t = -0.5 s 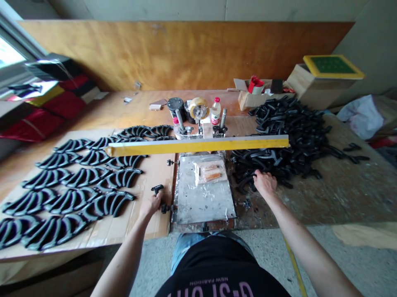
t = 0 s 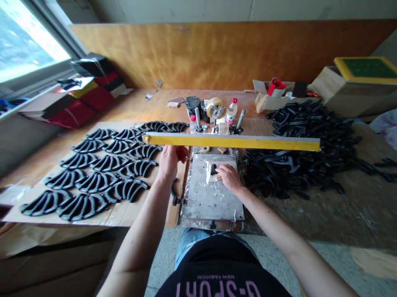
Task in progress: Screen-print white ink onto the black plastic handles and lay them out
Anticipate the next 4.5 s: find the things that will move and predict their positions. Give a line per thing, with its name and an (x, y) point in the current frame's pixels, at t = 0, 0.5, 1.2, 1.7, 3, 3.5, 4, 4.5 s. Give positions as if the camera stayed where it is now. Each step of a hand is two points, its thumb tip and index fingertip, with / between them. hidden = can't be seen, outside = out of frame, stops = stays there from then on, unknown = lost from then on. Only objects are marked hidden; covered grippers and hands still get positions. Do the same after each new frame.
screen-printing frame with green mesh: (226, 142) (218, 187) (217, 186) (219, 186) (220, 147) (226, 151) (218, 187) (216, 184)
small ink-covered squeegee: (223, 130) (223, 130) (213, 167) (219, 139) (222, 130) (222, 130) (222, 130) (218, 173)
black plastic handle: (216, 170) hidden hidden hidden (163, 191) stops
black plastic handle: hidden hidden hidden hidden (258, 161) (218, 169) hidden hidden
left hand: (174, 138)/(186, 147) (189, 179)/(187, 173) (191, 182)/(190, 176) (180, 169)/(187, 169) (171, 178)/(169, 181) (177, 142)/(186, 145) (188, 175)/(189, 171) (191, 180)/(190, 174)
right hand: (217, 174)/(214, 172) (237, 150)/(237, 140) (218, 173)/(217, 176) (224, 142)/(222, 131) (250, 165)/(249, 158) (223, 176)/(219, 171) (238, 149)/(238, 138) (223, 172)/(219, 176)

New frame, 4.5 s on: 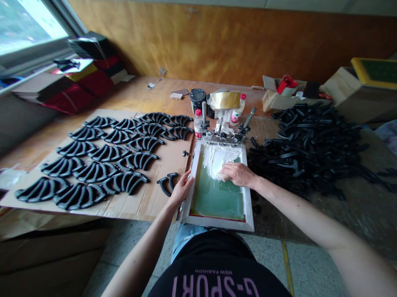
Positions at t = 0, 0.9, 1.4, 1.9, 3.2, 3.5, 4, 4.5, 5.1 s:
screen-printing frame with green mesh: (218, 183) (235, 156) (228, 143) (228, 143) (231, 166) (230, 165) (224, 182) (219, 184) (219, 185)
small ink-covered squeegee: (223, 173) (232, 133) (232, 133) (232, 133) (232, 133) (232, 133) (232, 133) (224, 157) (220, 175)
black plastic handle: hidden (225, 171) (197, 187) (160, 190) stops
left hand: (194, 178)/(192, 171) (185, 142)/(191, 142) (193, 184)/(198, 190) (164, 191)/(162, 203) (178, 149)/(190, 150) (178, 148)/(190, 149) (184, 165)/(191, 167) (194, 181)/(192, 173) (194, 181)/(192, 174)
right hand: (228, 172)/(223, 175) (248, 153)/(247, 149) (222, 184)/(219, 185) (262, 170)/(260, 165) (208, 177)/(207, 171) (202, 181)/(198, 176) (255, 152)/(252, 148) (223, 158)/(223, 157) (223, 175)/(220, 176)

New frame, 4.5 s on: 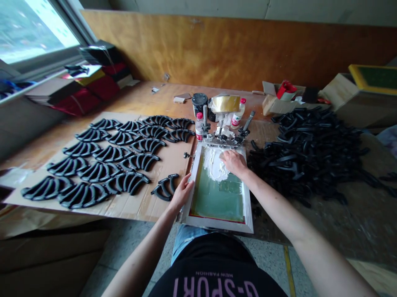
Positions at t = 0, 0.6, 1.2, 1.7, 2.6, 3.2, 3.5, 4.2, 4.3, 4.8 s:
screen-printing frame with green mesh: (218, 186) (219, 186) (230, 160) (220, 142) (230, 139) (217, 185) (217, 186) (219, 187) (221, 188) (239, 138)
small ink-covered squeegee: (223, 158) (219, 175) (231, 132) (231, 132) (231, 132) (228, 145) (221, 167) (221, 149) (225, 141) (223, 126)
black plastic handle: hidden hidden hidden (193, 187) (168, 195) (152, 199) stops
left hand: (194, 181)/(192, 174) (194, 181)/(193, 175) (176, 145)/(190, 147) (195, 187)/(200, 192) (180, 141)/(188, 146) (194, 180)/(191, 172) (194, 181)/(193, 175) (190, 177)/(190, 171) (185, 170)/(190, 169) (183, 146)/(193, 145)
right hand: (223, 159)/(223, 158) (222, 176)/(219, 177) (249, 153)/(248, 150) (218, 189)/(215, 188) (220, 174)/(219, 173) (232, 151)/(233, 139) (224, 168)/(221, 170) (221, 155)/(219, 144) (228, 145)/(227, 132) (230, 172)/(226, 168)

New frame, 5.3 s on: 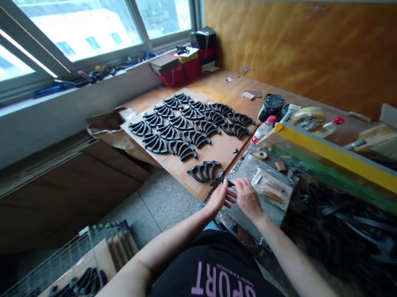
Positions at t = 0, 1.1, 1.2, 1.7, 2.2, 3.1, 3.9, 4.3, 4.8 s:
screen-printing frame with green mesh: (329, 161) (329, 161) (329, 161) (329, 161) (329, 161) (329, 161) (329, 161) (329, 161) (300, 176)
black plastic handle: (214, 169) (213, 162) (212, 163) (211, 163) (227, 138) hidden hidden hidden hidden
black plastic handle: (207, 170) (205, 167) (205, 167) (205, 165) (221, 139) hidden hidden hidden hidden
black plastic handle: (201, 172) (201, 172) (201, 172) (199, 167) (215, 140) hidden hidden hidden hidden
black plastic handle: (194, 174) (194, 174) (194, 174) (192, 171) (209, 142) hidden hidden hidden hidden
black plastic handle: (227, 183) (186, 177) (186, 176) (186, 175) (205, 144) hidden hidden hidden hidden
black plastic handle: hidden hidden hidden hidden hidden hidden (305, 213) (324, 212) (270, 185)
left hand: (226, 180)/(232, 188) (190, 176)/(194, 186) (190, 176)/(194, 185) (190, 172)/(195, 185) (196, 171)/(200, 178) (198, 174)/(200, 177) (204, 181)/(202, 184) (209, 169)/(208, 173) (245, 152)/(246, 157)
right hand: (236, 186)/(233, 184) (207, 170)/(208, 168) (208, 171)/(208, 169) (197, 180)/(196, 173) (209, 150)/(212, 145) (244, 167)/(244, 163) (310, 206)/(313, 198) (316, 209)/(319, 204) (268, 193)/(270, 181)

